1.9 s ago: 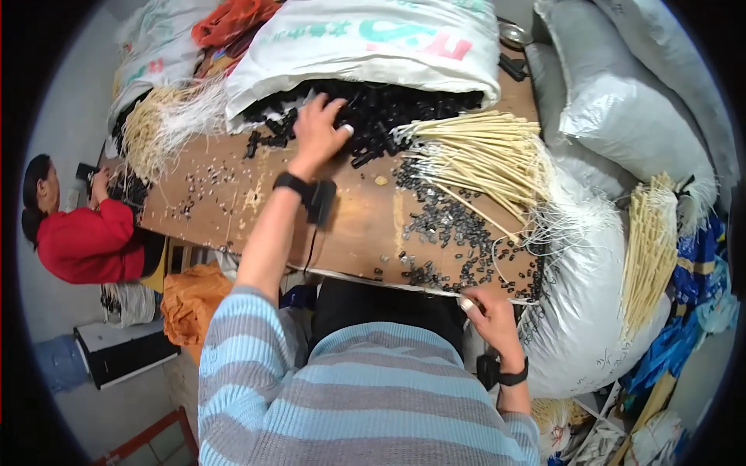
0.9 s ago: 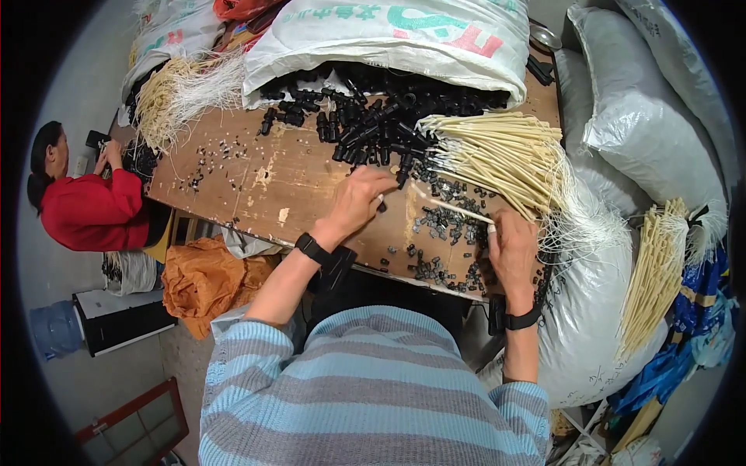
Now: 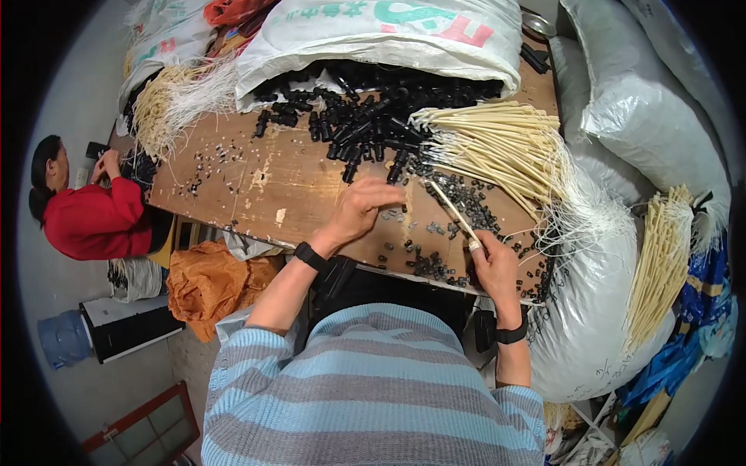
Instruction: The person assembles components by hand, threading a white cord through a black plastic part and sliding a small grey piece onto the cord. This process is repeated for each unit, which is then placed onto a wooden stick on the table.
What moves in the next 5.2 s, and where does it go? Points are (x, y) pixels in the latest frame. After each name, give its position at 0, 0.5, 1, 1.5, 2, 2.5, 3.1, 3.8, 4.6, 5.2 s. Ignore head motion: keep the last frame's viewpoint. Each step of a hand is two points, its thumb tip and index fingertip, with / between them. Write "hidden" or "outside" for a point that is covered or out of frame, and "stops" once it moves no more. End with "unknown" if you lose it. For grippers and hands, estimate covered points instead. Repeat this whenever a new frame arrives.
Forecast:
cream stick with white cord: (455, 211) (416, 215) (407, 218) (381, 238) (381, 227) (352, 226) (355, 237) (363, 243) (360, 229) (363, 236)
black plastic sleeve: hidden hidden (370, 205) (384, 209) (398, 214) (387, 221) (392, 233) (397, 245) (402, 230) (402, 228)
left hand: (375, 202)/(402, 199) (348, 209)/(366, 180) (368, 212)/(387, 190) (416, 236)/(427, 227) (401, 223)/(406, 211) (376, 226)/(395, 211) (388, 242)/(409, 226) (350, 180)/(353, 168) (396, 224)/(404, 204) (396, 237)/(414, 217)
right hand: (475, 242)/(475, 235) (443, 243)/(442, 236) (443, 247)/(437, 230) (455, 234)/(455, 211) (409, 249)/(410, 233) (422, 230)/(421, 224) (410, 243)/(405, 232) (417, 238)/(415, 239) (412, 226)/(410, 223) (433, 228)/(427, 216)

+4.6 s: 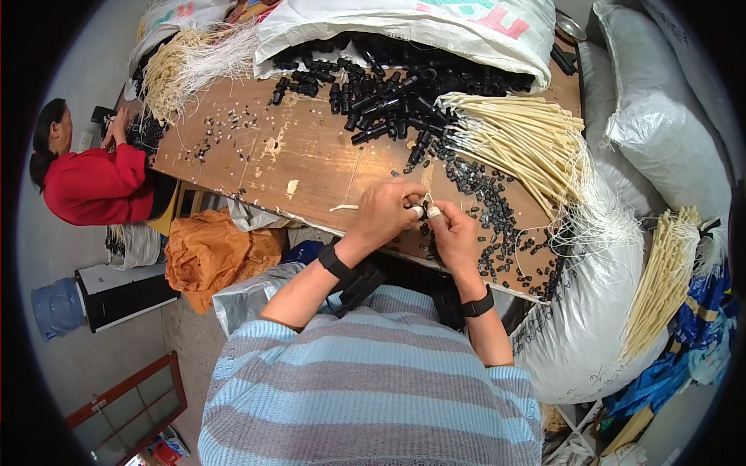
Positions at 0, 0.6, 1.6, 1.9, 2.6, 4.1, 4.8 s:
cream stick with white cord: (379, 207) (383, 214) (281, 190) (258, 186) stops
black plastic sleeve: (421, 213) (423, 210) (274, 149) (265, 155) stops
cream stick with white cord: hidden hidden hidden (488, 169) (417, 195) (378, 204) (381, 219)
black plastic sleeve: hidden hidden hidden hidden (393, 182) (406, 207) (412, 221)
left hand: (413, 206)/(424, 187) (413, 220)/(433, 201) (283, 152)/(277, 134) (364, 148)/(371, 134) (387, 176)/(401, 170) (391, 210)/(413, 199) (385, 185)/(396, 165)
right hand: (429, 210)/(427, 207) (452, 214)/(447, 201) (415, 223)/(416, 210) (525, 192)/(530, 191) (451, 216)/(443, 197) (422, 213)/(420, 201) (431, 217)/(427, 213)

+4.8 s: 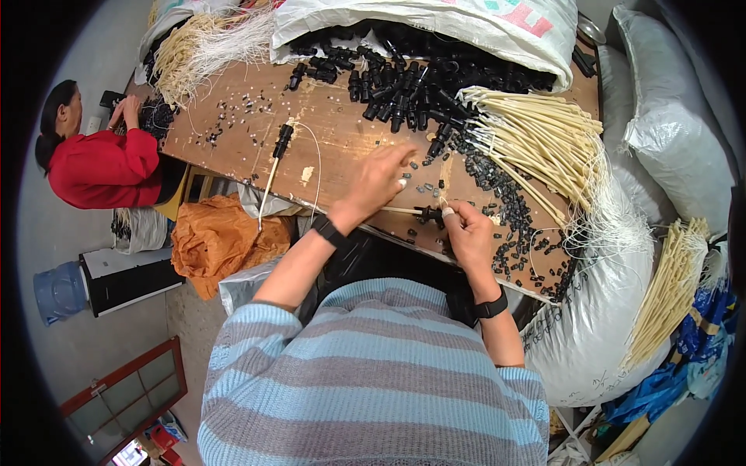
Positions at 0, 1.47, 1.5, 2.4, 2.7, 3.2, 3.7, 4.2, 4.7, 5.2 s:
cream stick with white cord: (397, 211) hidden hidden (392, 194) (290, 172) (282, 170) stops
black plastic sleeve: (429, 214) (428, 196) (428, 195) (433, 205) (303, 142) (290, 138) stops
cream stick with white cord: hidden hidden hidden hidden hidden (507, 179) (452, 187) (405, 193) (400, 186) (386, 192)
black plastic sleeve: hidden hidden hidden hidden hidden hidden (425, 171) (432, 187) (419, 183) (426, 197)
left hand: (402, 176)/(414, 156) (433, 195)/(429, 193) (432, 198)/(427, 195) (415, 199)/(428, 193) (312, 145)/(304, 132) (434, 145)/(433, 140) (416, 172)/(430, 161) (431, 193)/(437, 186) (411, 192)/(423, 177) (412, 199)/(433, 188)
right hand: (447, 211)/(444, 207) (442, 219)/(443, 209) (442, 220)/(442, 210) (444, 208)/(450, 198) (421, 225)/(425, 209) (532, 199)/(533, 190) (474, 208)/(469, 193) (496, 206)/(498, 204) (444, 211)/(446, 203) (443, 206)/(443, 195)

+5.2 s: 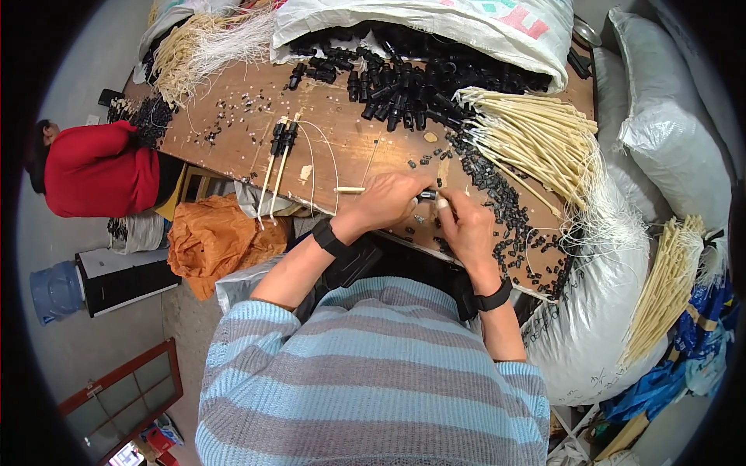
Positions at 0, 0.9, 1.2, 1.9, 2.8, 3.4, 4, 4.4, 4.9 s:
cream stick with white cord: (385, 191) (401, 210) (392, 197) (401, 190) (381, 197) (301, 161) (290, 169) stops
black plastic sleeve: (424, 196) (438, 212) (439, 209) (443, 199) (432, 202) (317, 139) (302, 140) stops
cream stick with white cord: hidden hidden hidden hidden hidden hidden (496, 174) (447, 174) (449, 203)
black plastic sleeve: hidden hidden hidden hidden hidden hidden (381, 128) (409, 157) (421, 184)
left hand: (410, 198)/(431, 187) (412, 168)/(427, 153) (443, 204)/(461, 201) (433, 196)/(451, 182) (422, 204)/(431, 193) (322, 145)/(320, 136) (373, 133)/(386, 117) (403, 165)/(416, 147) (412, 181)/(423, 176)
right hand: (441, 205)/(441, 194) (455, 207)/(450, 205) (451, 201)/(447, 195) (459, 207)/(458, 196) (443, 208)/(445, 192) (427, 217)/(425, 204) (525, 194)/(529, 190) (479, 207)/(474, 189) (465, 217)/(470, 189)

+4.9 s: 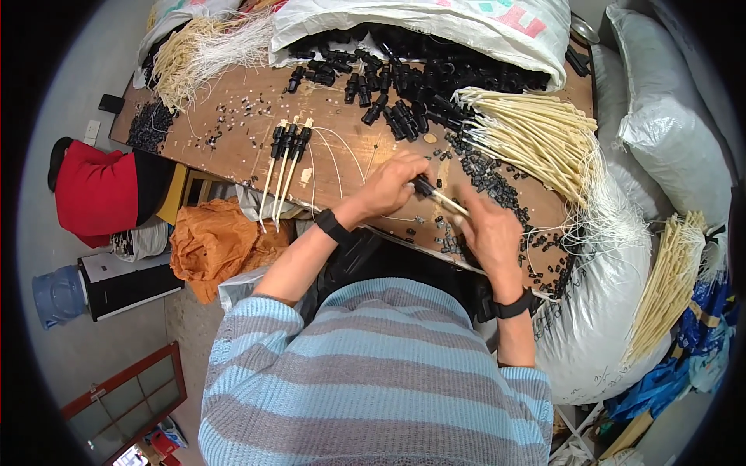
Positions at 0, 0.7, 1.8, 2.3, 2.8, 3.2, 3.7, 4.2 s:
cream stick with white cord: (450, 204) (410, 189) (389, 197) (408, 211) (394, 194) (402, 202) (388, 204) (299, 169)
black plastic sleeve: (422, 185) (428, 182) hidden (445, 216) (446, 199) (450, 210) (440, 205) (309, 143)
left hand: (413, 182)/(424, 176) (427, 196)/(432, 180) (427, 199)/(432, 195) (413, 162)/(420, 150) (446, 191)/(451, 179) (440, 204)/(457, 186) (428, 212)/(441, 195) (321, 149)/(313, 136)
right hand: (467, 217)/(472, 189) (437, 216)/(442, 204) (444, 212)/(444, 199) (462, 211)/(460, 210) (454, 198)/(448, 195) (472, 199)/(465, 195) (452, 208)/(456, 201) (430, 219)/(427, 204)

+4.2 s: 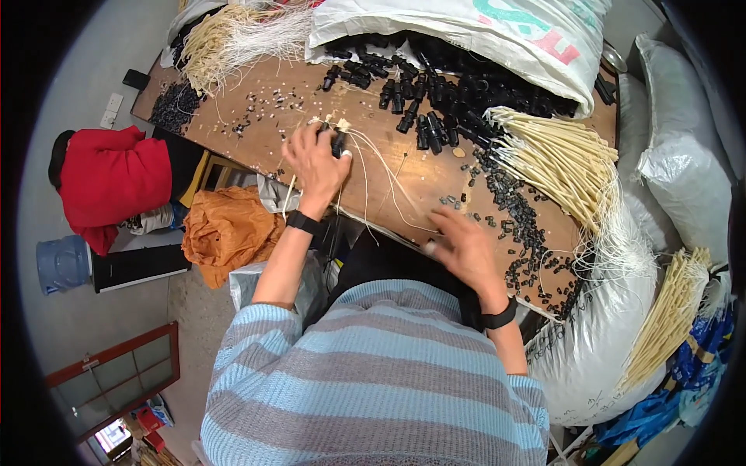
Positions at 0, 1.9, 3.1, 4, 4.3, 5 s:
cream stick with white cord: hidden (439, 198) (403, 208) (424, 213) (421, 212) (423, 218)
black plastic sleeve: hidden (455, 189) hidden hidden hidden (456, 227)
left hand: (348, 150)/(341, 136) (449, 199)/(454, 191) (444, 217)/(452, 213) (467, 221)/(481, 214) (463, 220)/(475, 213) (409, 184)/(417, 163)
right hand: (449, 231)/(448, 215) (463, 225)/(467, 215) (457, 230)/(455, 218) (472, 221)/(470, 221) (473, 222)/(466, 219) (473, 225)/(470, 226)

